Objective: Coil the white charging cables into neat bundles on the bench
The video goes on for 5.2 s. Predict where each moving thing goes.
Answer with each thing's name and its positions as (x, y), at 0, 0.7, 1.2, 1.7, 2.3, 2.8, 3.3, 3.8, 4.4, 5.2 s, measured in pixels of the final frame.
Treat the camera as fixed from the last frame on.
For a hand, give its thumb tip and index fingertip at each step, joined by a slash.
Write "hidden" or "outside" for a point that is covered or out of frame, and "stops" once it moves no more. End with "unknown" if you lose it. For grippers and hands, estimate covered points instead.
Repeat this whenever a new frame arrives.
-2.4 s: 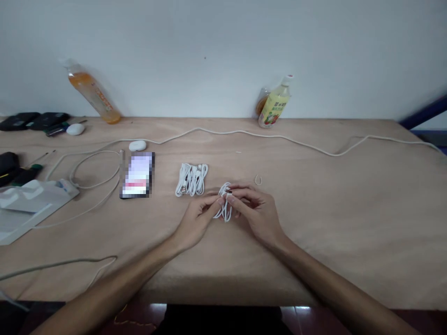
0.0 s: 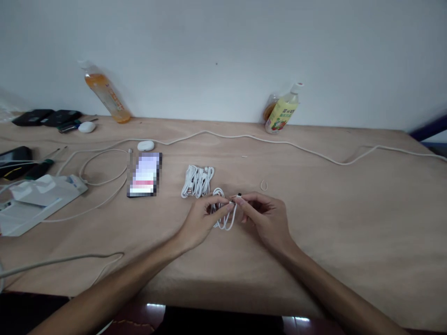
left hand: (238, 203)/(236, 213) (237, 203)/(235, 205) (237, 203)/(234, 205) (237, 203)/(234, 207) (235, 202)/(232, 198) (234, 201)/(234, 197) (235, 202)/(234, 198) (236, 204)/(236, 200) (238, 204)/(237, 200) (239, 196)/(236, 194)

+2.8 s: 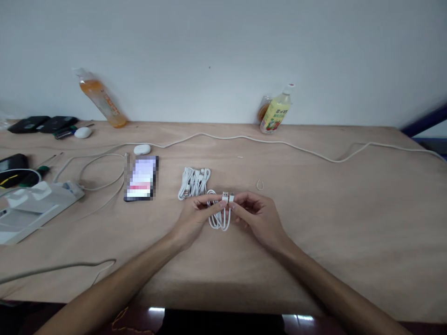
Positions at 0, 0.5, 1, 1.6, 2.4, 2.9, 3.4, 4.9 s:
right hand: (226, 203)/(229, 207) (227, 203)/(228, 208) (229, 203)/(230, 208) (229, 202)/(231, 207) (228, 193)/(233, 205) (225, 193)/(228, 204) (226, 190)/(227, 203) (225, 196)/(227, 202)

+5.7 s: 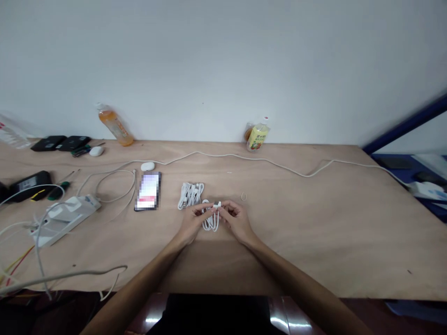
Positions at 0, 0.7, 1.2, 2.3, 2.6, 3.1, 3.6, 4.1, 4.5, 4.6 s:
left hand: (220, 209)/(218, 206) (222, 205)/(221, 203) (221, 205)/(221, 207) (220, 204)/(222, 206) (220, 199)/(223, 203) (222, 202)/(224, 203) (222, 203)/(225, 203) stops

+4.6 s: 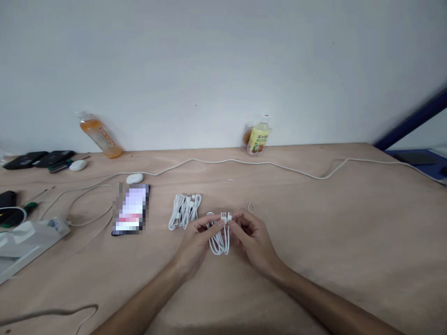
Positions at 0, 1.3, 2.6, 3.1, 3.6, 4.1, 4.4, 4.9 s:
left hand: (228, 221)/(228, 218) (226, 220)/(228, 222) (225, 219)/(226, 225) (224, 219)/(226, 217) (228, 223)/(220, 221) (226, 220)/(219, 214) (224, 225)/(218, 216) (230, 227)/(222, 218)
right hand: (225, 219)/(229, 228) (227, 219)/(229, 228) (226, 222)/(226, 230) (225, 218)/(227, 220) (224, 221)/(230, 224) (221, 221)/(218, 222) (217, 223)/(220, 222) (220, 224)/(226, 225)

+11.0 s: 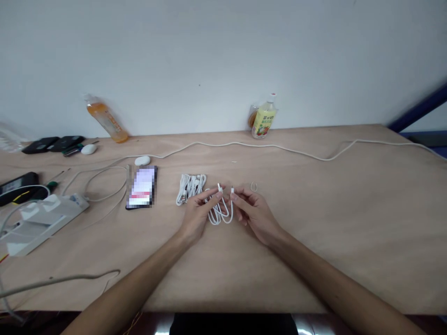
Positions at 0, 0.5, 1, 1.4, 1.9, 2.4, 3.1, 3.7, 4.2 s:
left hand: (229, 193)/(228, 188) (227, 192)/(230, 196) (221, 187)/(221, 200) (226, 198)/(223, 187) (225, 191)/(228, 177) (227, 192)/(230, 178) stops
right hand: (228, 194)/(228, 197) (229, 195)/(235, 201) (228, 194)/(229, 199) (231, 193)/(230, 196) (225, 201)/(233, 208) (225, 202)/(229, 210) (226, 201)/(232, 209) stops

